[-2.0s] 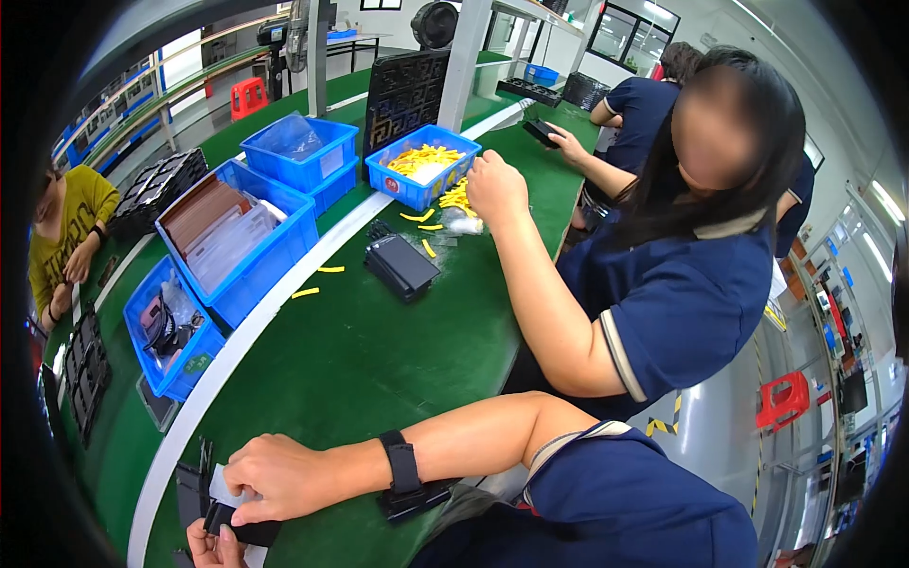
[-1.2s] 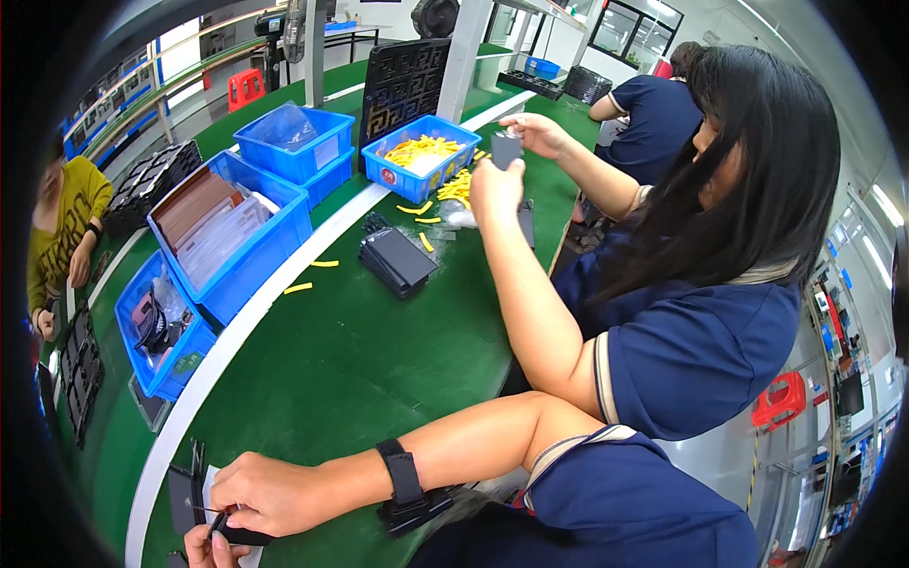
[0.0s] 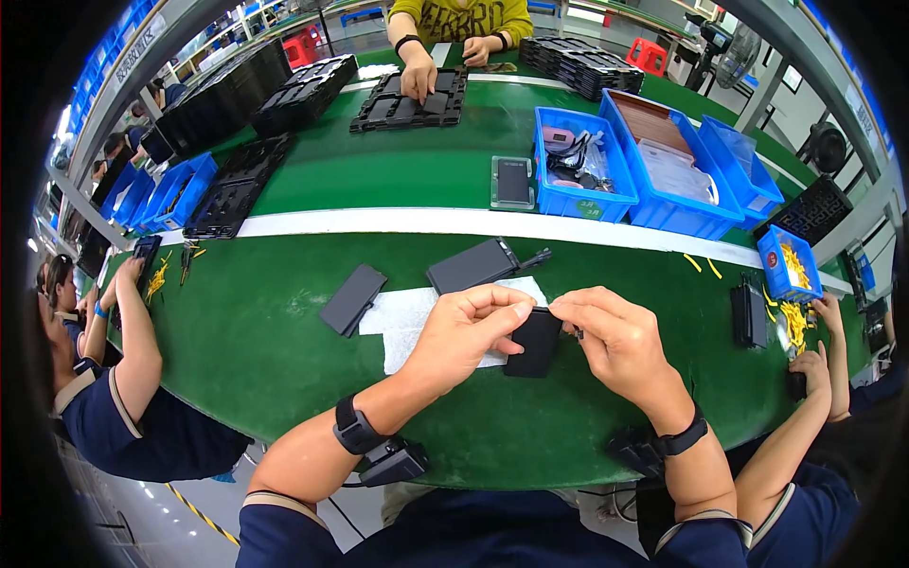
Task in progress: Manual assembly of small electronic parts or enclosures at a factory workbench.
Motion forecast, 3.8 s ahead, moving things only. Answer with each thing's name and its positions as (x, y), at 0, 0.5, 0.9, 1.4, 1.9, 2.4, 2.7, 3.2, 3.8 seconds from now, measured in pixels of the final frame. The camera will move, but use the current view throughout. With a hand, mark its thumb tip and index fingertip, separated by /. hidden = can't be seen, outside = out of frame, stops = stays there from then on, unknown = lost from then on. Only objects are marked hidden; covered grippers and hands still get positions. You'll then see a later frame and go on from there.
black rectangular plastic cover: (533, 344) (539, 348) (545, 350) (535, 348) (530, 354) (531, 354) (525, 352) (487, 323) (481, 340)
left hand: (521, 307)/(530, 304) (534, 322)/(540, 312) (542, 335)/(546, 318) (534, 324)/(537, 317) (538, 333)/(535, 329) (538, 333)/(533, 329) (532, 322)/(526, 321) (510, 289)/(505, 274) (509, 302)/(513, 292)
right hand: (577, 322)/(558, 308) (572, 322)/(571, 319) (568, 329)/(573, 328) (559, 330)/(557, 325) (553, 331)/(551, 326) (552, 341)/(547, 318) (548, 340)/(540, 312) (522, 349)/(528, 345) (531, 337)/(522, 338)

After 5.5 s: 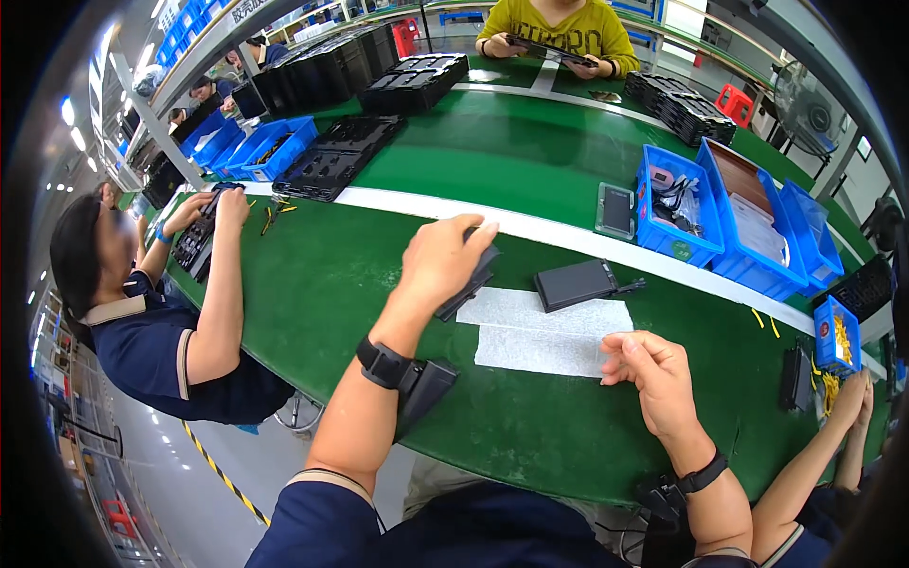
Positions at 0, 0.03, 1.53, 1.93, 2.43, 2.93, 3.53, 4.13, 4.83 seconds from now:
black rectangular plastic cover: (472, 277) (466, 278) (429, 269) stops
left hand: (493, 230)/(479, 222) (486, 234)/(470, 227) (554, 306)/(562, 275) (556, 303)/(567, 269) (561, 307)/(575, 271) (561, 312)/(574, 281) (550, 307)/(576, 271) (556, 309)/(591, 268) (558, 308)/(594, 264)
right hand: (627, 340)/(606, 343) (625, 341)/(604, 344) (588, 354)/(582, 352) (609, 345)/(602, 339) (651, 321)/(638, 315) (640, 330)/(629, 330) (641, 319)/(635, 325) (638, 331)/(632, 337) (612, 325)/(609, 327)

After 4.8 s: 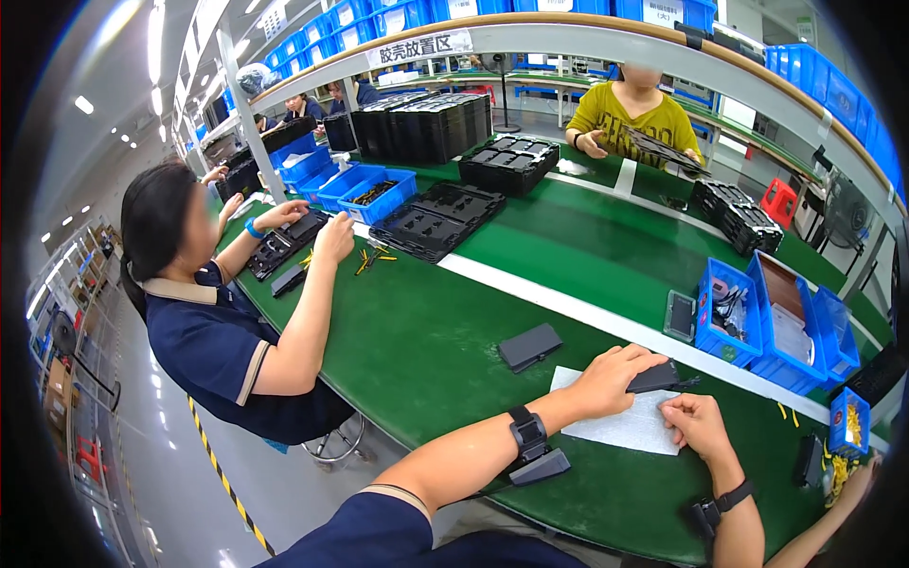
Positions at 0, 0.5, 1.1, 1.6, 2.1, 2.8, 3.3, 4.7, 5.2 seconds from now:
black rectangular plastic cover: (649, 376) (649, 376) (649, 376) (649, 376) (669, 392) (661, 422) stops
left hand: (626, 393)/(662, 358) (628, 392)/(661, 357) (638, 392)/(647, 351) (637, 390)/(643, 348) (659, 416)/(670, 366) (664, 404)/(667, 398) (663, 396)/(669, 395) (667, 397)/(668, 397) (672, 409)/(667, 407)
right hand: (666, 410)/(662, 412) (668, 416)/(665, 416) (662, 415)/(661, 414) (661, 416)/(658, 416) (687, 398)/(674, 403) (685, 409)/(680, 403) (694, 414)/(690, 400) (681, 415)/(679, 406) (678, 419)/(680, 409)

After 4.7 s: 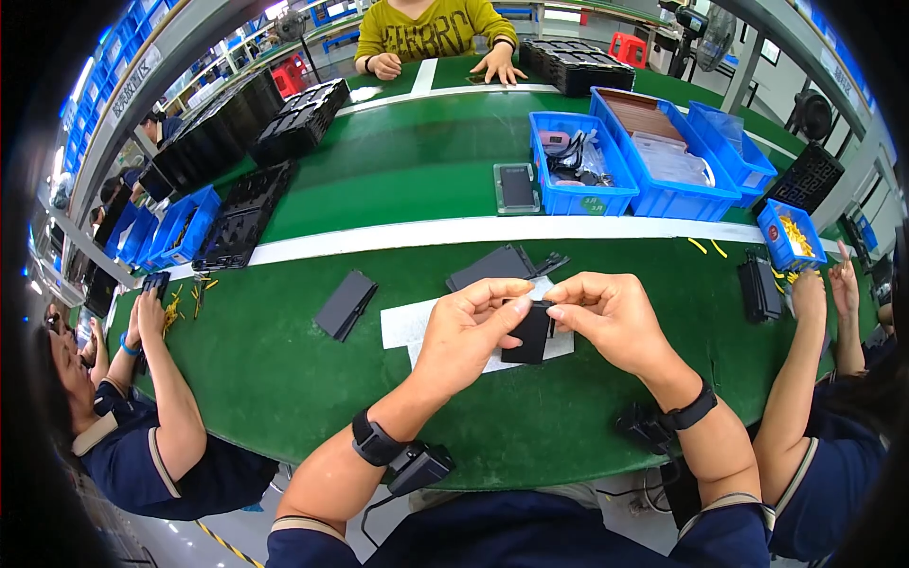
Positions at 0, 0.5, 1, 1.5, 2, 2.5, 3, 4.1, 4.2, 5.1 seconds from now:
black rectangular plastic cover: (527, 332) (523, 334) (519, 334) (503, 316) (500, 316) (503, 315) (507, 317) (357, 310) (358, 311) (348, 315)
left hand: (521, 296)/(527, 292) (533, 308)/(528, 306) (528, 296)/(525, 297) (531, 289)/(522, 286) (520, 288)/(512, 283) (531, 294)/(520, 288) (540, 300)/(530, 289) (371, 262)/(354, 264) (378, 263)/(356, 263) (480, 305)/(486, 249)
right hand: (552, 308)/(547, 297) (549, 316)/(545, 303) (541, 320)/(538, 304) (533, 320)/(541, 313) (536, 321)/(532, 306) (532, 328)/(532, 315) (541, 316)/(539, 313) (540, 304)/(526, 320) (539, 307)/(526, 322) (529, 318)/(523, 327)

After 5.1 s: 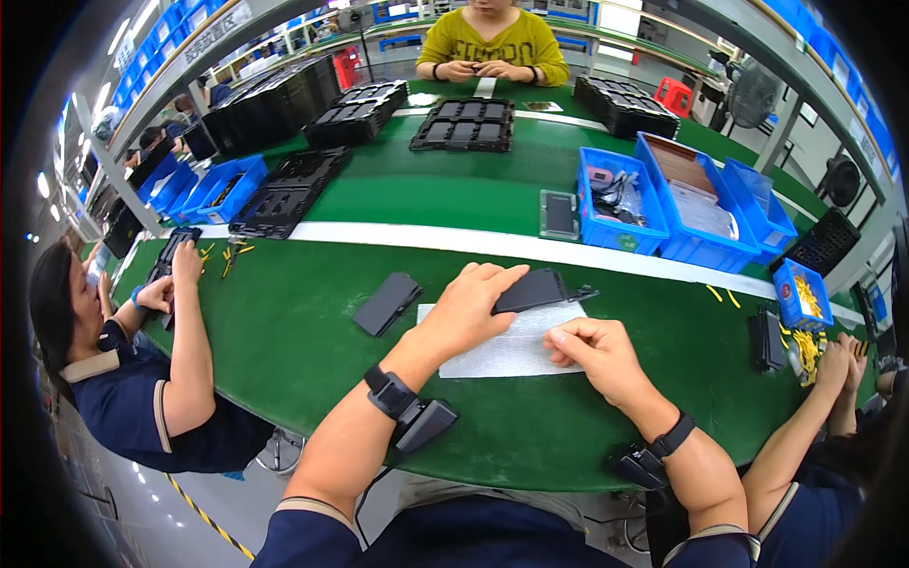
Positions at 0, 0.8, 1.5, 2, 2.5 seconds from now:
black rectangular plastic cover: (528, 291) (528, 291) (533, 320) (543, 346) (541, 342)
left hand: (509, 317)/(523, 267) (492, 317)/(498, 259) (528, 318)/(527, 291) (528, 314)/(530, 305) (510, 300)/(527, 300)
right hand: (555, 334)/(546, 343) (527, 341)/(524, 344) (540, 328)/(544, 328) (563, 316)/(561, 309) (562, 327)/(561, 315)

